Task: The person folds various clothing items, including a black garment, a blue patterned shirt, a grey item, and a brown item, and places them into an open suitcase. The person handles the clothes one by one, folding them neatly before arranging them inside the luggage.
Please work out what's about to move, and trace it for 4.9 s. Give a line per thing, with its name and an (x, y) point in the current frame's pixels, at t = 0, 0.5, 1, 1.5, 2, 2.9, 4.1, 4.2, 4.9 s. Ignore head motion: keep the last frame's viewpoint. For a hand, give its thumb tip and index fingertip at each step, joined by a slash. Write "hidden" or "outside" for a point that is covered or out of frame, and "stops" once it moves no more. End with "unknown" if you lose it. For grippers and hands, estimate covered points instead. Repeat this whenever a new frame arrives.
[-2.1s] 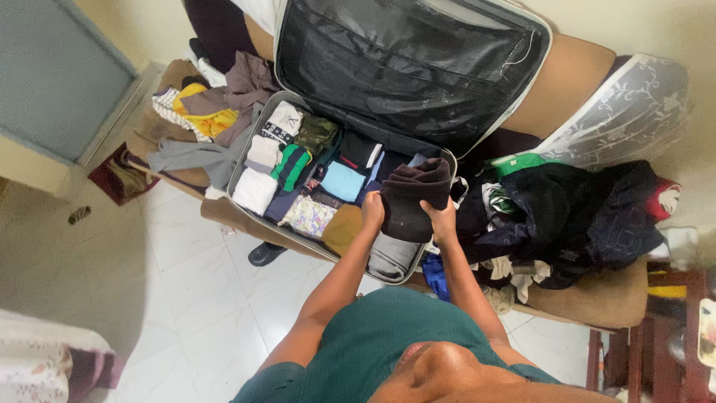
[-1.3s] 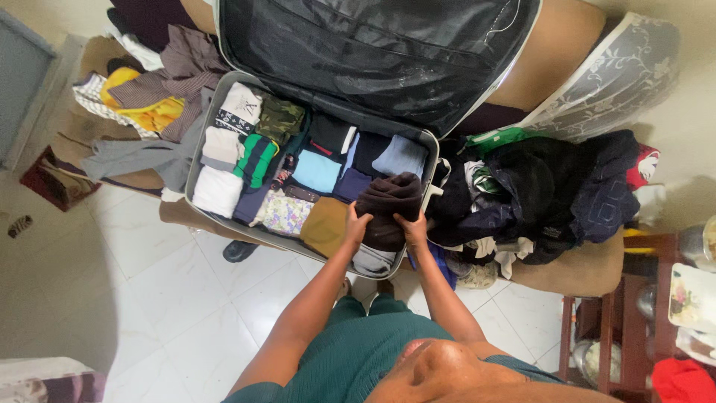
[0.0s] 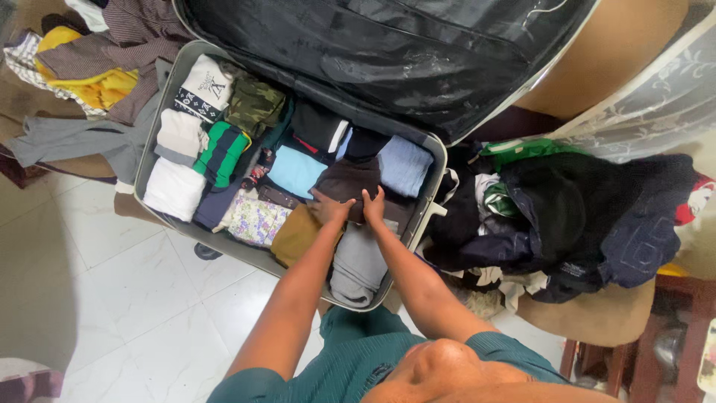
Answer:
dark brown folded garment: (348, 186) (352, 185) (351, 191) (354, 208) (354, 208) (354, 208) hidden hidden hidden
black ribbed garment with white waistband: (455, 218) (455, 218) (455, 218) (455, 218) (455, 218) (453, 213) (425, 201) (403, 230) (388, 235)
left hand: (354, 201)/(308, 188) (353, 207)/(328, 181) (360, 214)/(358, 195) (386, 298)/(390, 286) (413, 306)/(420, 299) (377, 323)/(383, 314) (401, 272)/(416, 252) (414, 255)/(426, 241) (343, 366)/(345, 347)
right hand: (362, 184)/(381, 179) (380, 179)/(383, 166) (376, 204)/(393, 173) (408, 267)/(407, 255) (491, 262)/(493, 252) (500, 216)/(497, 218) (586, 271)/(565, 264) (541, 305)/(553, 278) (476, 249)/(445, 244)

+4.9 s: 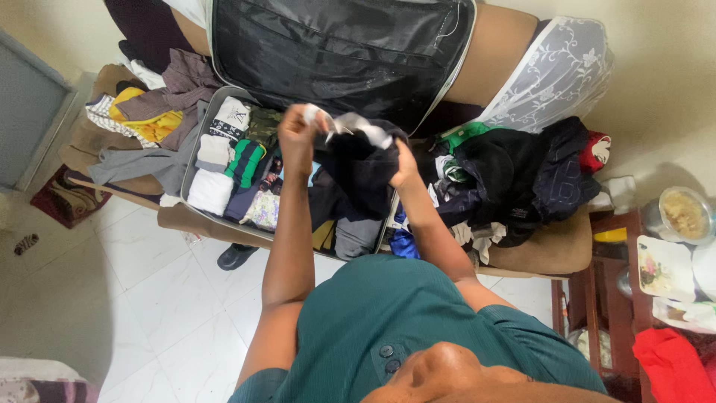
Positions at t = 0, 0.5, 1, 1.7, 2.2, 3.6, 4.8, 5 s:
black ribbed garment with white waistband: (358, 166) (364, 170) (345, 180) (360, 169) (343, 143) (383, 124) (378, 107) (380, 89)
left hand: (320, 117)/(321, 117) (354, 149)/(344, 141) (380, 173)/(389, 161) (363, 115)/(354, 121) (318, 57)/(330, 66) (274, 108)/(297, 78) (292, 24)/(302, 24) (286, 15)/(289, 15)
right hand: (396, 134)/(379, 133) (380, 134)/(369, 137) (374, 144)/(373, 140) (379, 145)/(391, 119) (363, 176)/(383, 162) (421, 84)/(462, 72) (472, 122)/(497, 100) (494, 61)/(509, 37)

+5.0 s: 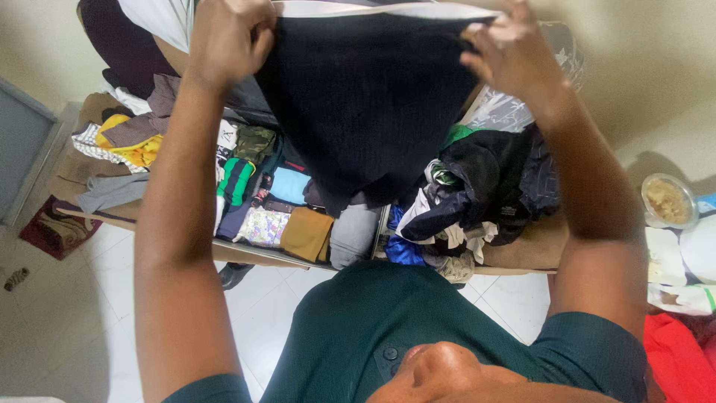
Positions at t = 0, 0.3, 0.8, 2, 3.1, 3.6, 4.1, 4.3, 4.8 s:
black ribbed garment with white waistband: (360, 98) (366, 109) (365, 153) (365, 158) (363, 112) (350, 118) (361, 142) (363, 139) (368, 140)
left hand: (264, 30)/(267, 30) (282, 83)/(262, 59) (266, 126)/(245, 119) (332, 100)/(339, 99) (355, 50)/(348, 25) (354, 81)/(351, 55) (364, 137)/(368, 105) (370, 137)/(355, 111) (358, 108)/(361, 95)
right hand: (463, 65)/(474, 42) (458, 84)/(482, 56) (458, 109)/(460, 102) (344, 104)/(357, 105) (388, 75)/(395, 60) (385, 93)/(374, 79) (395, 113)/(387, 105) (395, 110)/(386, 102) (406, 107)/(397, 100)

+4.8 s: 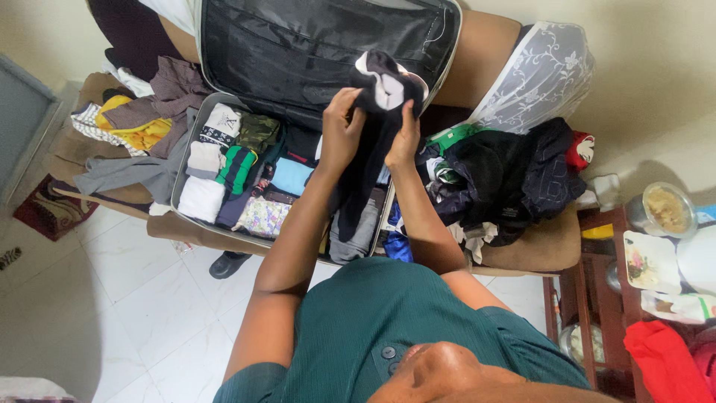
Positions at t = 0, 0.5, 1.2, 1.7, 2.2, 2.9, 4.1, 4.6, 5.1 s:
black ribbed garment with white waistband: (370, 140) (360, 136) (365, 139) (372, 123) (353, 129) (353, 142) (370, 133) (370, 140) (364, 128)
left hand: (362, 108)/(365, 94) (397, 137)/(403, 108) (359, 87)/(340, 74) (368, 158)/(341, 122) (334, 154)/(337, 143) (352, 155)/(358, 145) (337, 116)/(327, 102) (328, 126)/(326, 115) (380, 171)/(331, 150)
right hand: (412, 106)/(402, 98) (396, 114)/(386, 109) (392, 111)/(376, 106) (399, 111)/(374, 101) (365, 140)/(360, 132) (373, 124)/(374, 113) (397, 134)/(389, 123) (407, 134)/(391, 124) (402, 137)/(383, 123)

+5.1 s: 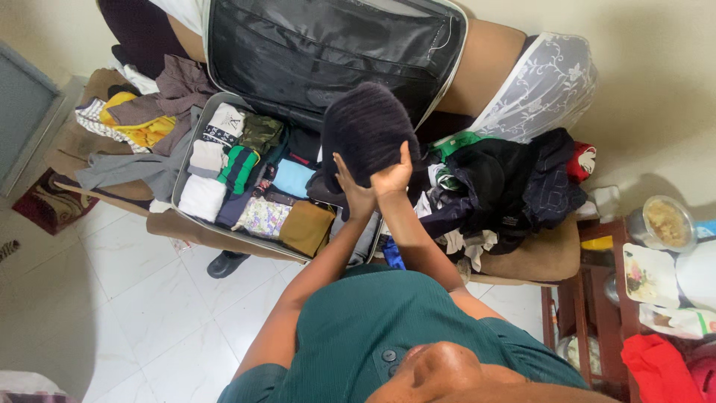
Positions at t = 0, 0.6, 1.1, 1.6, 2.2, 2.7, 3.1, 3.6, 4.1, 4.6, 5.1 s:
black ribbed garment with white waistband: (368, 132) (351, 143) (343, 143) (368, 149) (390, 150) (382, 155) (370, 159) (355, 161) (352, 170) (363, 176) (374, 172)
left hand: (383, 175)/(335, 153) (349, 166)/(345, 156) (335, 164)/(332, 152) (391, 171)/(372, 139) (362, 139)/(353, 122) (336, 154)/(328, 144) (319, 160)/(349, 153) (305, 167)/(332, 153) (303, 170)/(332, 159) (321, 167)/(347, 159) (347, 174)/(358, 175)
right hand: (406, 142)/(387, 128) (387, 153)/(371, 142) (370, 163)/(383, 155) (408, 147)/(386, 138) (412, 155)/(394, 141) (410, 158)/(389, 146) (395, 162)/(371, 152) (375, 165)/(358, 160) (396, 152)/(385, 152) (387, 169)/(377, 167) (399, 166)/(394, 157)

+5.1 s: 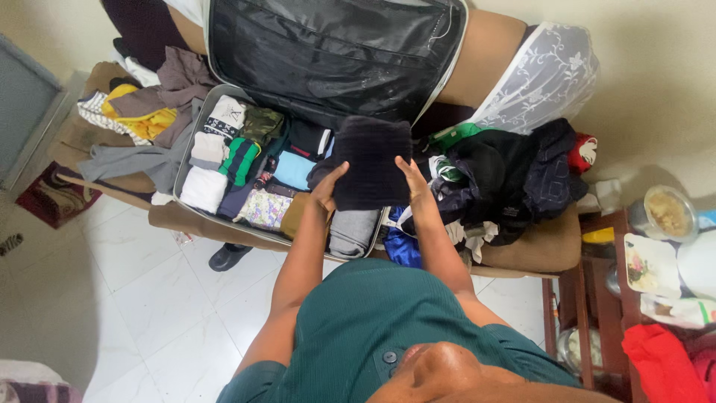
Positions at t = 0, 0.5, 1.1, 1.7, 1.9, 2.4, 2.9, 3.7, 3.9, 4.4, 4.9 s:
black ribbed garment with white waistband: (373, 163) (382, 172) (400, 176) (400, 185) (382, 188) (325, 191) (275, 183) (263, 181) (263, 182) (263, 192) (249, 186)
left hand: (345, 166)/(357, 167) (362, 176)/(370, 178) (381, 178)/(387, 179) (379, 185)/(384, 188) (361, 184)/(355, 188) (306, 187)/(302, 183) (259, 174)/(254, 171) (272, 192)/(256, 175) (277, 198)/(262, 180) (287, 206)/(271, 190) (266, 190)/(268, 184)
right hand: (398, 158)/(393, 149) (409, 161)/(401, 163) (434, 163)/(412, 163) (425, 174)/(404, 177) (404, 178)/(389, 177) (345, 181)/(334, 181) (285, 179)/(286, 177) (266, 179)/(274, 179) (273, 184)/(290, 170) (258, 200)/(268, 186) (270, 197)/(271, 194)

